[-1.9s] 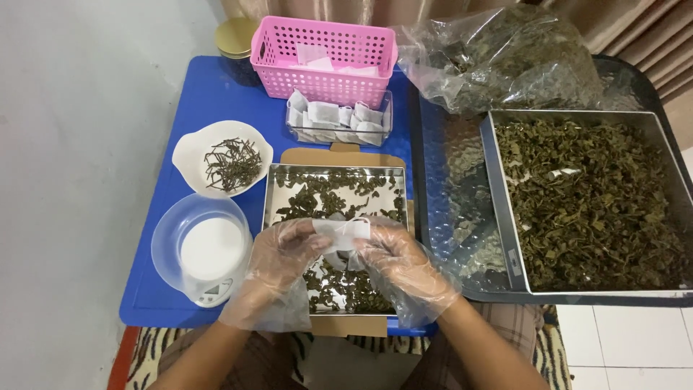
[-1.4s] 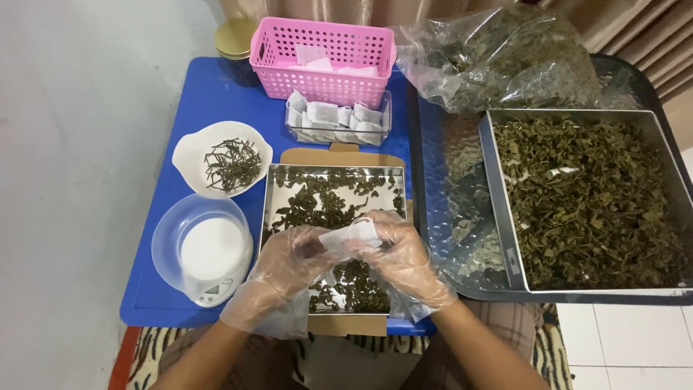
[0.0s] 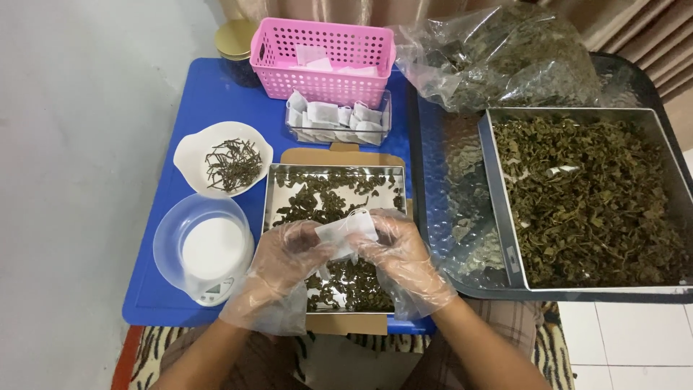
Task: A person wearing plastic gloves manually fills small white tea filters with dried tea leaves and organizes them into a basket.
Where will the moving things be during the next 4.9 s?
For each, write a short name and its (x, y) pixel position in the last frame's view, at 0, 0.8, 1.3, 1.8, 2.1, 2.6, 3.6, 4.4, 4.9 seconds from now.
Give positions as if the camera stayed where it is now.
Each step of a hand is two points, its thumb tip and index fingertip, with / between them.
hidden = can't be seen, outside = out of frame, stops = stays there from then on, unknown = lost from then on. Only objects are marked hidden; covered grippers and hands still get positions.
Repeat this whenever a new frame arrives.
white tea filter bag: (346, 232) (341, 238) (341, 238) (337, 235) (338, 237) (334, 241) (303, 224) (299, 235) (301, 239)
left hand: (338, 251)/(333, 243) (315, 248)/(319, 234) (312, 257)/(314, 238) (342, 249)/(335, 195) (330, 247)/(343, 227) (331, 254)/(337, 247) (312, 236)/(312, 210) (317, 234)/(312, 225) (320, 240)/(312, 230)
right hand: (344, 248)/(348, 228) (349, 254)/(341, 235) (343, 254)/(336, 238) (346, 250)/(341, 240) (345, 250)/(342, 250) (348, 247)/(343, 249) (327, 250)/(327, 249) (332, 236)/(340, 235) (330, 245)/(333, 235)

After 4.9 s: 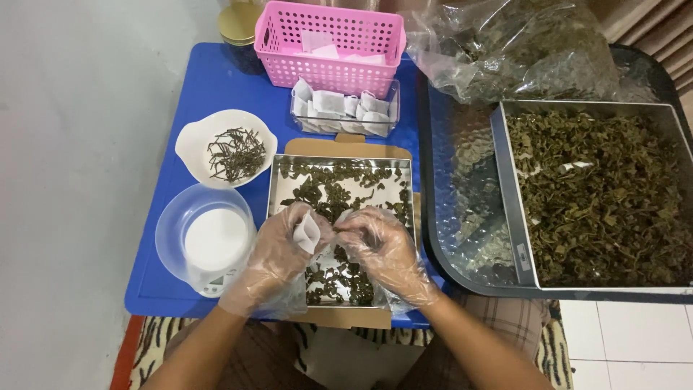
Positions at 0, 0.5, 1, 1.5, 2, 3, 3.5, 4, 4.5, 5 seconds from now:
white tea filter bag: (306, 232) (311, 233) (312, 232) (316, 233) (302, 222) (187, 136) (335, 248) (336, 242) (343, 226) (351, 220)
left hand: (326, 233)/(318, 222) (334, 234)/(326, 225) (331, 236)/(322, 229) (324, 238)/(326, 225) (296, 223)/(337, 219) (216, 137)/(187, 131) (295, 244)/(319, 232) (329, 257)/(312, 233) (362, 261)/(341, 208) (347, 248)/(338, 229)
right hand: (337, 238)/(339, 228) (340, 235)/(342, 240) (338, 242)/(342, 237) (341, 236)/(340, 239) (351, 234)/(347, 241) (337, 235)/(341, 240) (364, 237)/(363, 234) (355, 243)/(345, 235) (361, 234)/(366, 228) (359, 239)/(366, 219)

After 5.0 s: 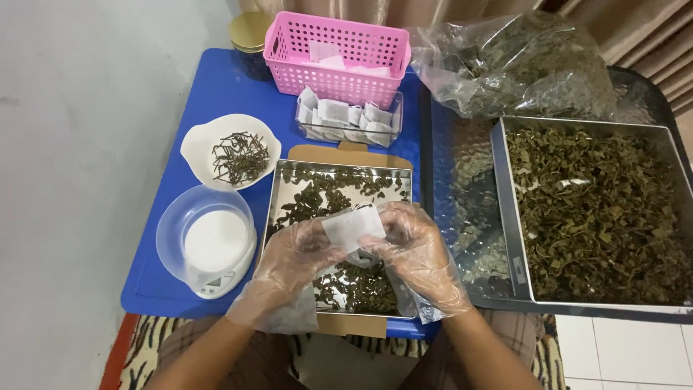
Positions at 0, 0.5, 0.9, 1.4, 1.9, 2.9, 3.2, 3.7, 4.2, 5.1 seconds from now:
white tea filter bag: (353, 227) (357, 228) (355, 233) (347, 235) (348, 236) (317, 213) (311, 209) (319, 215) (334, 229) (340, 235)
pinch of dried tea leaves: hidden hidden hidden hidden hidden hidden (341, 239) (358, 231) (360, 225) (362, 226)
left hand: (348, 255)/(340, 236) (343, 254)/(335, 237) (340, 250)/(339, 235) (297, 241)/(347, 238) (319, 250)/(334, 236) (300, 220)/(299, 205) (301, 214)/(299, 200) (304, 225)/(306, 205) (316, 227)/(311, 228) (317, 231)/(318, 227)
right hand: (360, 247)/(368, 227) (369, 249)/(361, 223) (371, 253)/(358, 227) (364, 250)/(361, 234) (359, 258)/(349, 239) (346, 254)/(339, 247) (338, 253)/(342, 245) (360, 228)/(357, 225) (362, 224)/(363, 217) (366, 225)/(364, 225)

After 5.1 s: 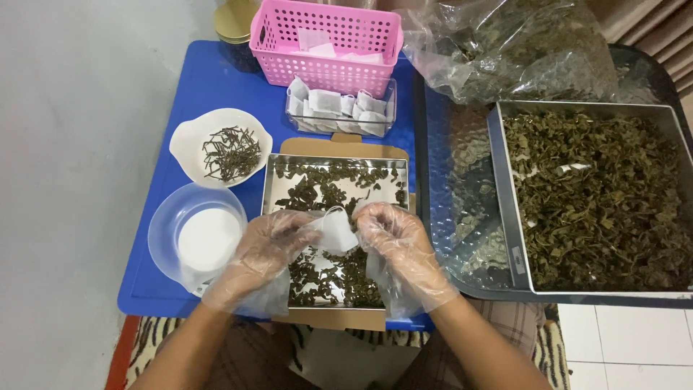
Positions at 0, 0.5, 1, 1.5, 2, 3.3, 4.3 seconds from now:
white tea filter bag: (332, 231) (330, 243) (329, 251) (325, 253) (321, 240) (328, 249) (338, 243)
pinch of dried tea leaves: (353, 222) (343, 236) (343, 247) hidden hidden hidden hidden
left hand: (308, 228)/(309, 224) (321, 249)/(319, 247) (333, 256)/(326, 246) (331, 248)/(330, 244) (325, 231)/(330, 234) (330, 242)/(328, 235) (333, 241)/(337, 242)
right hand: (357, 221)/(355, 221) (348, 236)/(345, 232) (351, 242)/(347, 241) (347, 246)/(345, 243) (381, 247)/(357, 230) (344, 248)/(341, 245) (353, 237)/(353, 238)

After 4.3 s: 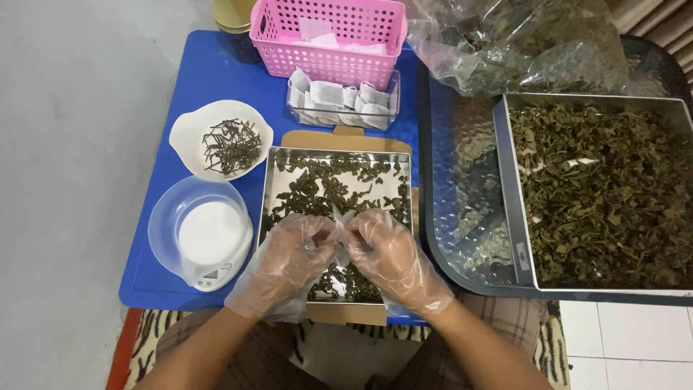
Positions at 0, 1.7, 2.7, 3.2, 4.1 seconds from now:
white tea filter bag: (340, 238) (337, 236) (325, 227) (320, 223) (332, 236)
left hand: (334, 236)/(339, 237) (308, 236)/(331, 236) (302, 236)/(314, 225) (314, 212)/(327, 224) (328, 244)/(319, 241)
right hand: (355, 232)/(355, 233) (348, 250)/(342, 247) (337, 259)/(342, 254) (341, 240)/(343, 240) (354, 247)/(361, 246)

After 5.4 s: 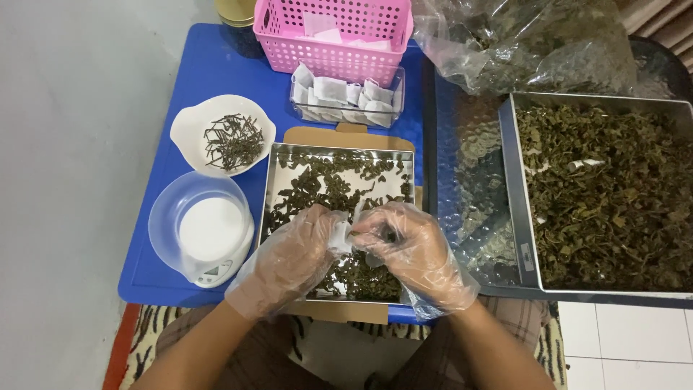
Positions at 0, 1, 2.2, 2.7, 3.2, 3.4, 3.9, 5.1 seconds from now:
white tea filter bag: (339, 236) (348, 212) (352, 223) (351, 219) (348, 219) (350, 222) (347, 228) (347, 222)
left hand: (329, 247)/(325, 236) (309, 201)/(319, 198) (341, 229)/(332, 220) (328, 231)/(326, 217) (320, 229)/(321, 221) (324, 222)/(319, 219) (336, 225)/(329, 225) (329, 231)/(324, 220)
right hand: (356, 238)/(358, 229) (364, 229)/(363, 219) (361, 241)/(351, 225) (361, 239)/(356, 215) (359, 235)/(362, 220) (361, 240)/(356, 227) (362, 242)/(348, 224) (355, 243)/(351, 220)

